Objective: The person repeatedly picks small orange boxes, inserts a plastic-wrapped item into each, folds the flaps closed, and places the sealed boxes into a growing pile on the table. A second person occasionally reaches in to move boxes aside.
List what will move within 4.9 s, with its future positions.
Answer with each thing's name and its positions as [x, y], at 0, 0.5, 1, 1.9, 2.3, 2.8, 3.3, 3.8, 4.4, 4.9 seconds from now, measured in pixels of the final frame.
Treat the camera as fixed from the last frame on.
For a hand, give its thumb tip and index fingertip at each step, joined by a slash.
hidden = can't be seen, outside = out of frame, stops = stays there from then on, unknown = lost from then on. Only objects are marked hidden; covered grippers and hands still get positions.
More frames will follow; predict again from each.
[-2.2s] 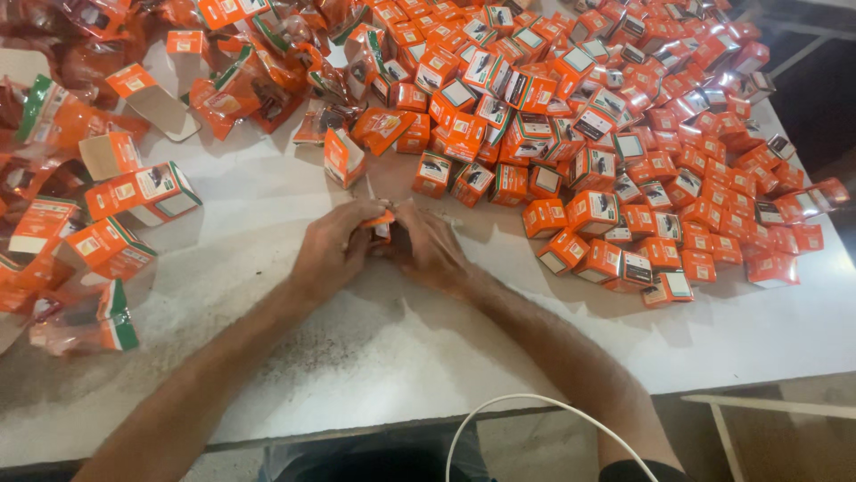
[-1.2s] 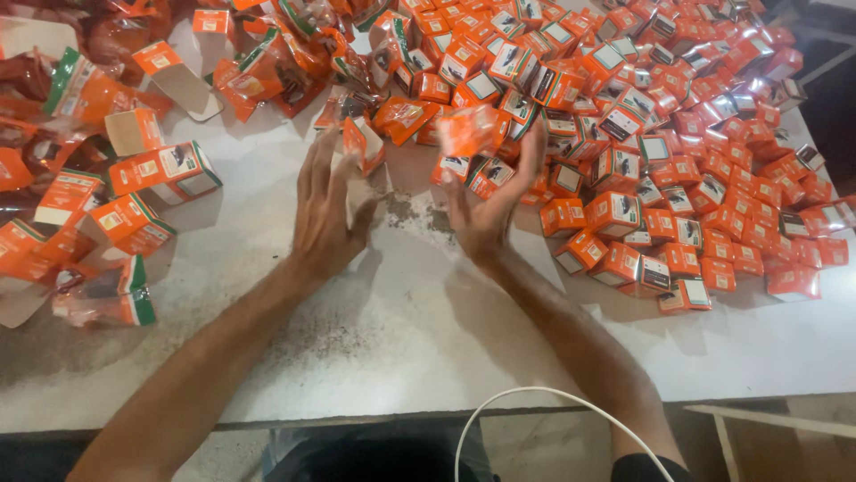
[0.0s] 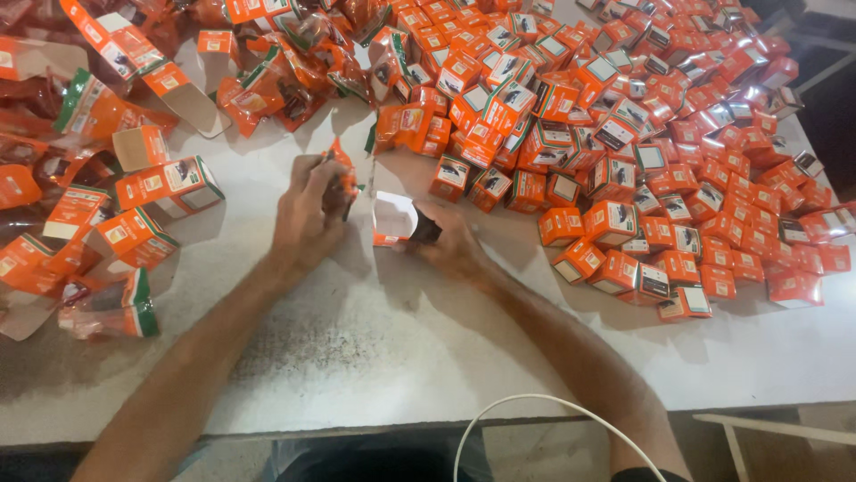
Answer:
small orange box: [400, 222] [397, 213] [390, 228] [389, 229] [387, 226] [389, 226] [397, 228] [381, 215] [387, 209] [375, 221]
orange plastic-wrapped item: [340, 171] [389, 205] [389, 229] [385, 233] [383, 229] [386, 233] [394, 234] [387, 223] [380, 212] [369, 219]
left hand: [345, 197]/[341, 169] [388, 235]/[386, 188] [387, 240]/[375, 221] [392, 240]/[376, 220] [390, 238]/[376, 213] [398, 243]/[383, 218] [405, 243]/[389, 214] [385, 229]/[386, 215] [390, 212]/[370, 199] [360, 211]/[369, 204]
right hand: [393, 246]/[397, 210] [387, 243]/[384, 203] [397, 258]/[388, 209] [390, 255]/[386, 213] [391, 248]/[384, 207] [395, 255]/[385, 212] [407, 259]/[398, 213] [397, 257]/[390, 212] [387, 248]/[390, 211] [384, 246]/[377, 213]

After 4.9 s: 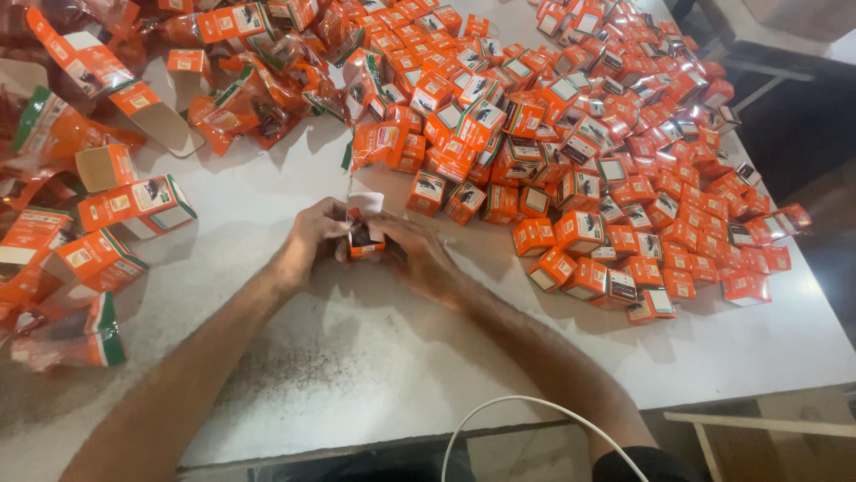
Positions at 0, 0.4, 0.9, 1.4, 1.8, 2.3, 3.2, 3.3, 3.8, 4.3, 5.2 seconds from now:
small orange box: [365, 232] [368, 234] [382, 243] [386, 241] [380, 235] [382, 242] [384, 236] [386, 234] hidden hidden hidden
small orange box: [144, 110] [144, 110] [144, 110] [144, 110] [144, 110] [144, 110] [144, 110] [144, 110] [144, 110] [173, 115] [385, 250]
left hand: [352, 223]/[359, 217] [367, 220]/[363, 220] [364, 262]/[378, 241] [372, 252]/[373, 240] [359, 260]/[372, 249] [369, 263]/[369, 243] [372, 259]/[375, 232] [379, 256]/[376, 227] [367, 229]/[358, 203] [161, 106]/[151, 59] [251, 162]/[224, 114]
right hand: [374, 253]/[368, 224] [372, 258]/[376, 233] [394, 258]/[404, 222] [391, 262]/[399, 226] [388, 261]/[387, 212] [392, 263]/[389, 221] [387, 260]/[394, 241] [389, 259]/[395, 239] [408, 212]/[425, 174] [380, 253]/[379, 206] [376, 278]/[377, 231]

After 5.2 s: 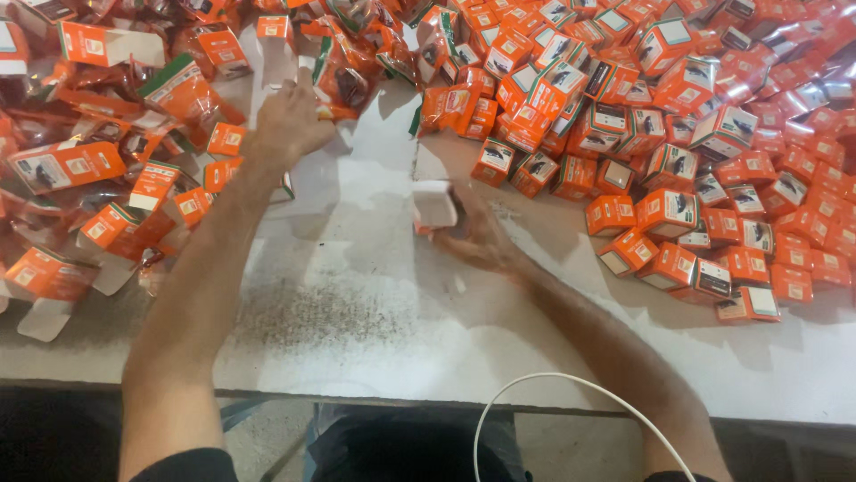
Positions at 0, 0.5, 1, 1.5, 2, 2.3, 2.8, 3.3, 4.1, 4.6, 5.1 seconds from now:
small orange box: [433, 210] [433, 212] [412, 196] [402, 200] [408, 198] [406, 210] [422, 207] [531, 90] hidden hidden hidden
small orange box: hidden hidden hidden hidden [363, 125] [363, 125] [363, 125] [363, 125] [434, 199] [430, 193] [427, 193]
orange plastic-wrapped item: [447, 107] [447, 107] [447, 107] [447, 107] [447, 107] [447, 107] [447, 107] [447, 107] [453, 108] [354, 144] [419, 188]
left hand: [323, 125]/[302, 80] [411, 226]/[417, 207] [406, 198]/[419, 176] [406, 199]/[402, 188] [403, 193]/[399, 194] [399, 206]/[413, 186] [417, 233]/[411, 216] [379, 172]/[355, 119] [426, 132]/[441, 81] [375, 162]/[353, 138] [427, 213]/[423, 188]
right hand: [424, 237]/[428, 191] [416, 229]/[419, 187] [413, 232]/[421, 195] [407, 231]/[419, 181] [413, 229]/[416, 198] [412, 231]/[421, 205] [425, 233]/[439, 192] [477, 168]/[563, 126] [439, 224]/[451, 174] [437, 215]/[445, 170] [435, 218]/[430, 169]

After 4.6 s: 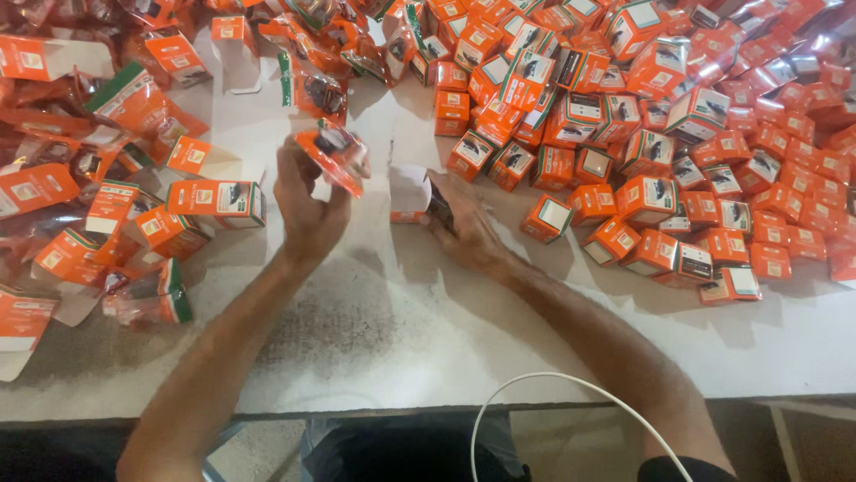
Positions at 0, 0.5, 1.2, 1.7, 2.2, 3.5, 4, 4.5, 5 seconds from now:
small orange box: [415, 197] [411, 198] [402, 196] [400, 196] [400, 208] [496, 96] [493, 136] stops
small orange box: [217, 201] [217, 201] [217, 201] [217, 201] [217, 201] [217, 201] [324, 204] [412, 207] [434, 220]
orange plastic-wrapped item: [333, 155] [403, 195] [401, 195] [396, 195] hidden hidden hidden hidden hidden
orange plastic-wrapped item: [314, 88] [314, 88] [314, 88] [314, 88] [314, 88] [314, 88] [314, 88] [320, 95] [422, 207]
left hand: [356, 171]/[332, 148] [412, 219]/[407, 194] [403, 187]/[394, 183] [380, 185]/[394, 187] [391, 198]/[399, 179] [289, 212]/[289, 155] [422, 214]/[421, 184] [340, 127]/[345, 97] [401, 234]/[414, 223]
right hand: [423, 219]/[428, 173] [421, 222]/[413, 173] [415, 220]/[426, 167] [418, 222]/[407, 187] [415, 224]/[414, 198] [447, 197]/[496, 147] [414, 238]/[426, 175] [431, 243]/[431, 189] [420, 241]/[421, 199]

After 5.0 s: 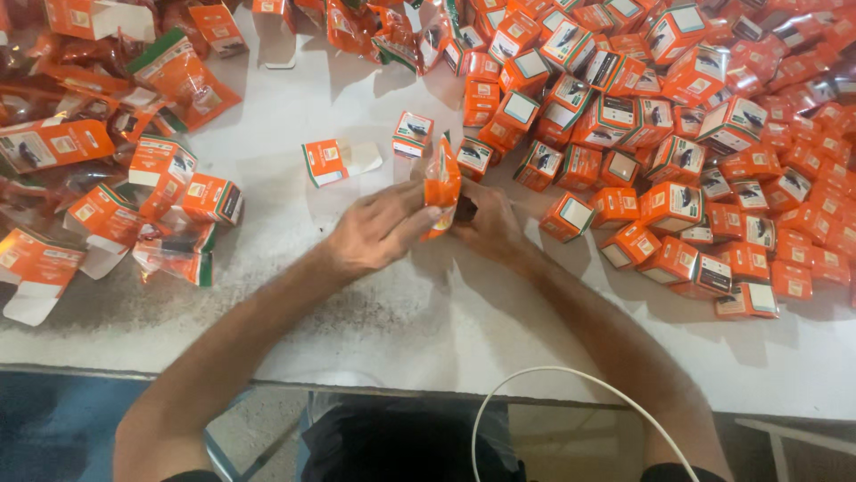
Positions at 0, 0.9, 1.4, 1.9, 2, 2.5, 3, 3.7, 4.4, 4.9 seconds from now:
small orange box: [448, 208] [428, 190] [428, 189] [433, 202] [434, 200] [428, 202] hidden hidden hidden hidden
left hand: [417, 211]/[431, 199] [436, 191]/[432, 169] [419, 175]/[427, 172] [427, 224]/[435, 194] [428, 218]/[433, 197] [420, 219]/[419, 180] [421, 214]/[430, 178] [424, 219]/[428, 196] [424, 222]/[428, 192] [432, 219]/[433, 196]
right hand: [433, 222]/[438, 182] [430, 224]/[450, 169] [431, 220]/[436, 185] [436, 224]/[459, 183] [435, 224]/[458, 184] [442, 216]/[441, 184] [437, 233]/[426, 196] [437, 223]/[444, 175] [441, 219]/[445, 189] [445, 222]/[449, 195]

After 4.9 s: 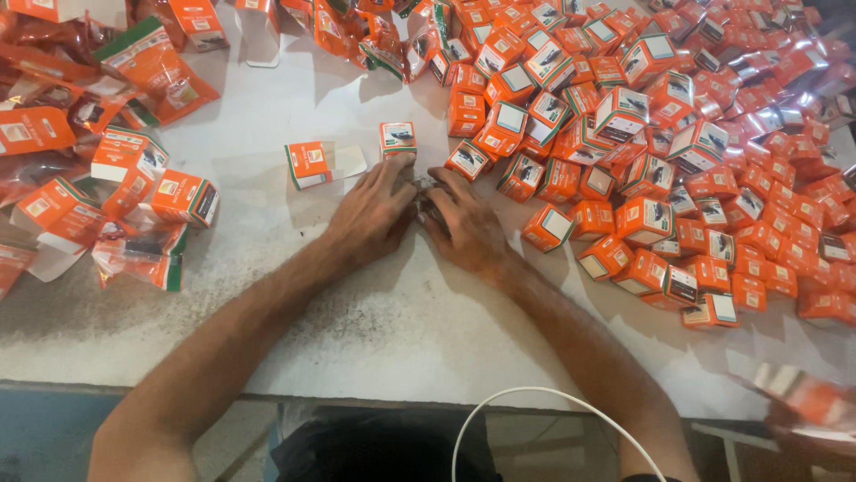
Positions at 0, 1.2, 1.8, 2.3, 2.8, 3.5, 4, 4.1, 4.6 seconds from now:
small orange box: [310, 163] [310, 163] [326, 160] [307, 138] [479, 143] [445, 187] [437, 200] [429, 197] [408, 193]
small orange box: [397, 141] [397, 141] [401, 147] [483, 89] hidden hidden hidden hidden hidden
orange plastic-wrapped item: [381, 47] [381, 47] [381, 47] [381, 47] [381, 47] [376, 128] [434, 186] [424, 189] [405, 192]
left hand: [410, 215]/[412, 192] [406, 224]/[415, 197] [328, 191]/[308, 147] [311, 164]/[291, 125] [433, 186]/[448, 128] [390, 137]/[386, 112] [425, 214]/[437, 183] [418, 217]/[427, 178] [406, 187]/[394, 161]
right hand: [422, 218]/[427, 192] [424, 224]/[430, 198] [403, 211]/[385, 172] [468, 134]/[474, 119] [456, 166]/[464, 143] [433, 214]/[453, 173] [429, 216]/[436, 186] [427, 223]/[433, 190] [404, 219]/[414, 183]

